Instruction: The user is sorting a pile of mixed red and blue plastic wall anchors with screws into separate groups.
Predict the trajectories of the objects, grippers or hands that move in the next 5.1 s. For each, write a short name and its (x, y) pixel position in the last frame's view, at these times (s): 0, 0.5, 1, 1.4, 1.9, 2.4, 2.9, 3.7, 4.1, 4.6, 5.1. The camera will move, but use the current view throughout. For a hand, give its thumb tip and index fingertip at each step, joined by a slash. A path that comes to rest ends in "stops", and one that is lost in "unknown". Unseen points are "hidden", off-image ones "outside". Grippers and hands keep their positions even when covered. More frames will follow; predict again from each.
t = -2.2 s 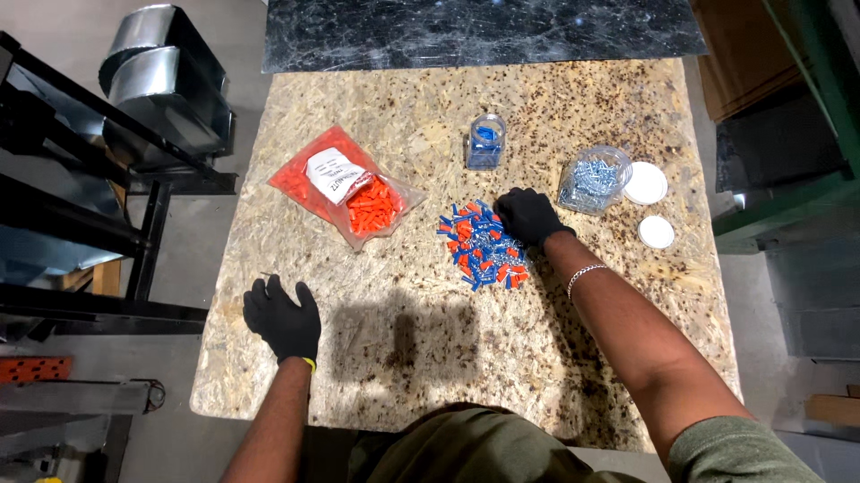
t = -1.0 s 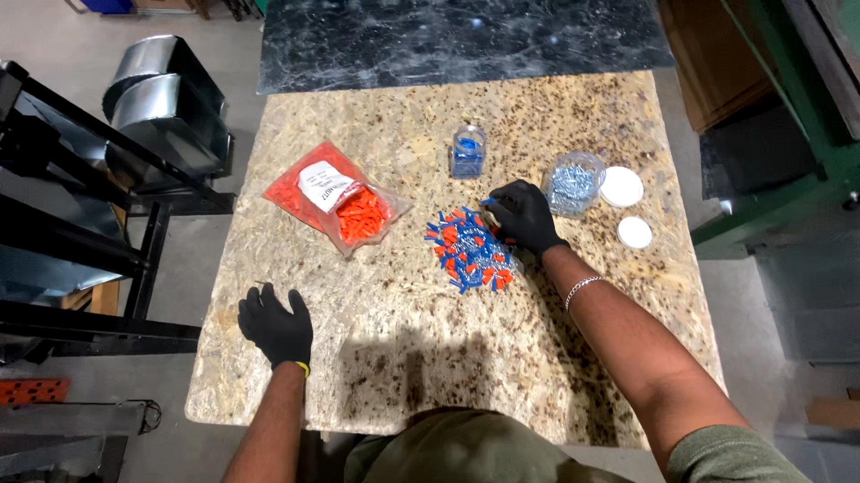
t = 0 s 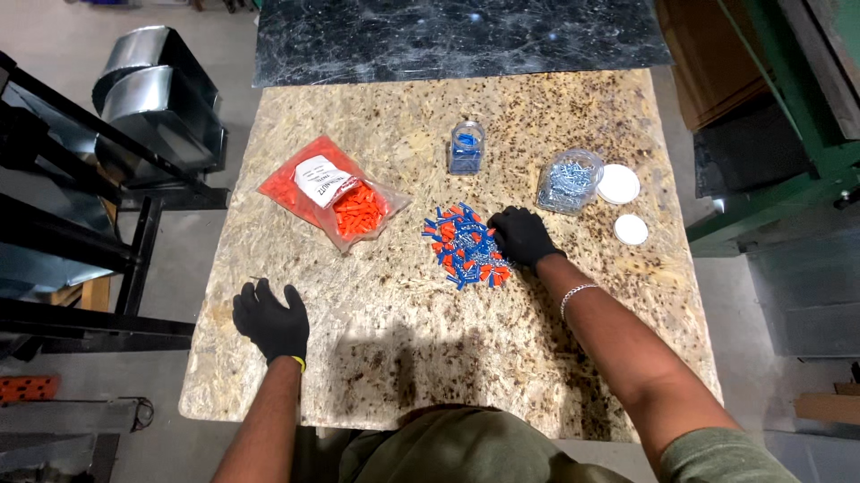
blue wall anchor: hidden hidden hidden hidden hidden hidden hidden hidden hidden (462, 220) (476, 123)
right hand: (494, 232)/(493, 225) (420, 220)/(417, 229) (489, 183)/(486, 183) (492, 227)/(490, 221) (484, 190)/(478, 193) (484, 171)/(481, 177) (464, 208)/(461, 203) (482, 133)/(478, 138) (467, 183)/(467, 182) (473, 213)/(470, 212) (479, 118)/(482, 116)

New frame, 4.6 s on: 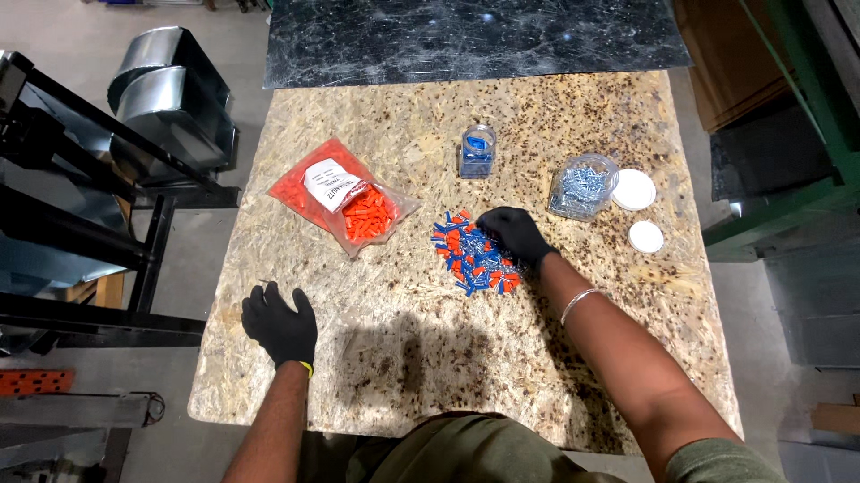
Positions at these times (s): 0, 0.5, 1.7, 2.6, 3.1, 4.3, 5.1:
blue wall anchor: (472, 227) (487, 130) hidden hidden hidden hidden hidden
right hand: (482, 220)/(479, 219) (490, 125)/(492, 123) (491, 219)/(479, 215) (494, 231)/(493, 217) (483, 201)/(483, 210) (477, 255)/(475, 247) (584, 172)/(585, 176)

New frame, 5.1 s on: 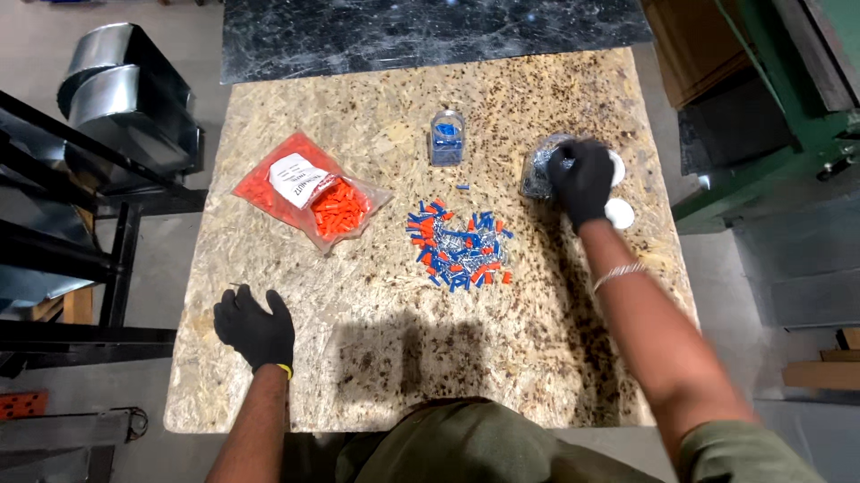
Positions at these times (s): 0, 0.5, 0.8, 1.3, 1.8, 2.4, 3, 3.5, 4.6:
silver screw: hidden hidden hidden hidden hidden hidden (456, 231) (572, 162) hidden
right hand: (550, 155)/(551, 158) (447, 244)/(438, 233) (446, 235)/(450, 236) (470, 225)/(467, 228) (465, 228)/(463, 221) (523, 172)/(523, 159) (468, 224)/(461, 222) (568, 162)/(570, 149) (460, 229)/(461, 223)

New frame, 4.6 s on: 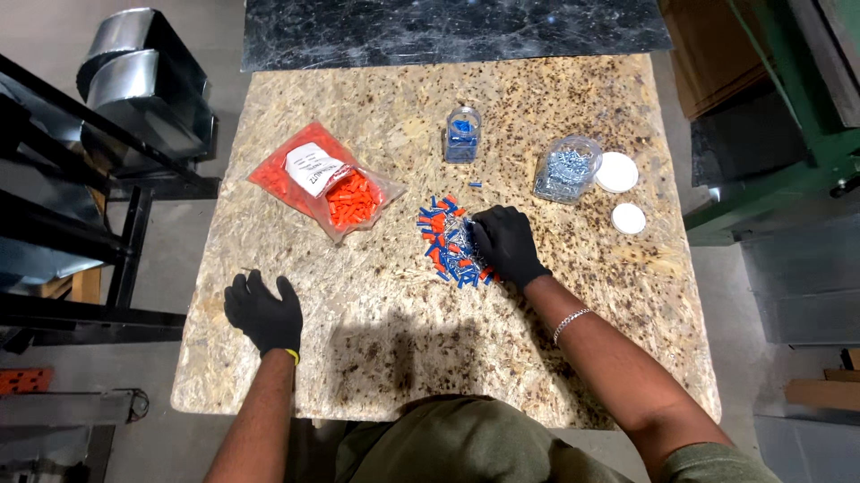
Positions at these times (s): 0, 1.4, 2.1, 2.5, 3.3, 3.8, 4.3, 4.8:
silver screw: hidden hidden hidden hidden (467, 220) (593, 158) hidden hidden
right hand: (473, 225)/(475, 219) (470, 240)/(468, 236) (458, 242)/(458, 237) (470, 231)/(472, 235) (465, 232)/(471, 230) (579, 155)/(586, 145) (462, 233)/(463, 228) (472, 226)/(472, 225)

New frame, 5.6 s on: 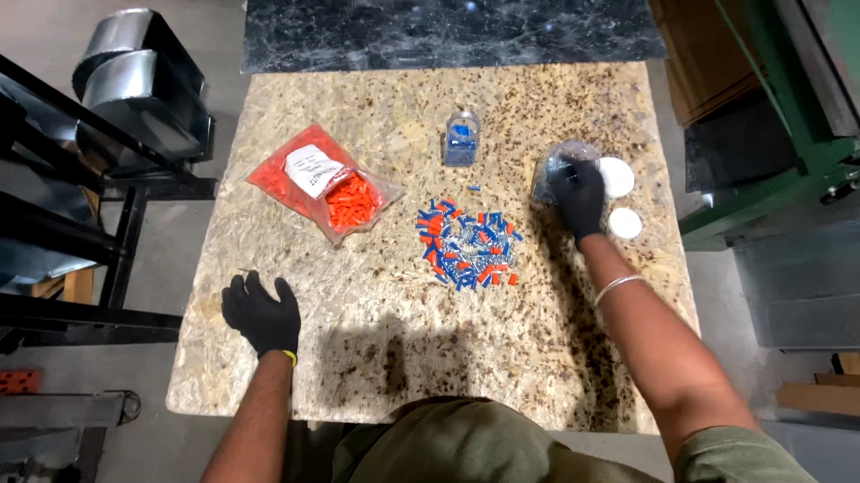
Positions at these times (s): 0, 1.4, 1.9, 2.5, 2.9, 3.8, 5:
silver screw: hidden (479, 234) (500, 211) hidden hidden hidden hidden
right hand: (557, 178)/(557, 165) (483, 233)/(483, 238) (506, 199)/(500, 202) (488, 199)/(486, 194) (456, 235)/(457, 230) (498, 213)/(495, 212) (413, 248)/(420, 251)

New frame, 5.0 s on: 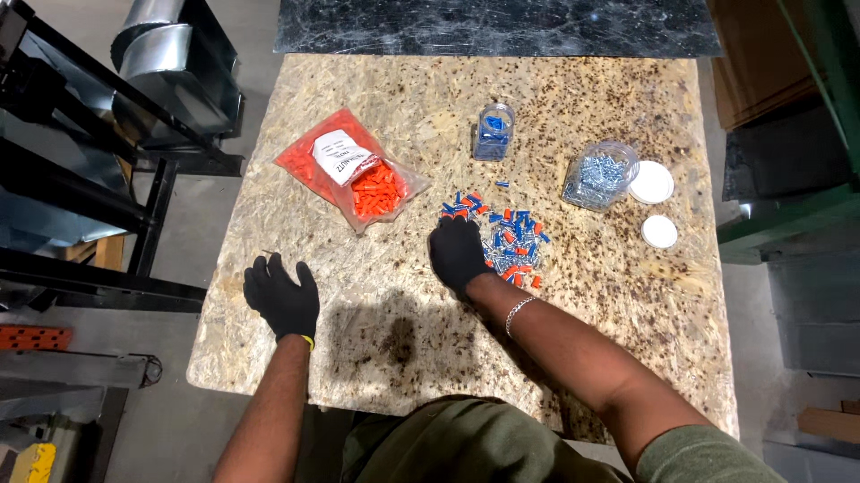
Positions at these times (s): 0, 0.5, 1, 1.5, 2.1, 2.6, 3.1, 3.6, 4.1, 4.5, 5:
blue wall anchor: (501, 184) hidden hidden hidden (511, 139) hidden hidden hidden hidden hidden hidden
right hand: (436, 243)/(443, 246) (502, 142)/(498, 160) (498, 117)/(508, 138) (496, 191)/(504, 195) (515, 140)/(512, 157) (511, 187)/(513, 187) (483, 225)/(490, 220) (496, 188)/(488, 190) (509, 104)/(508, 110) (470, 200)/(464, 193) (485, 232)/(492, 228)

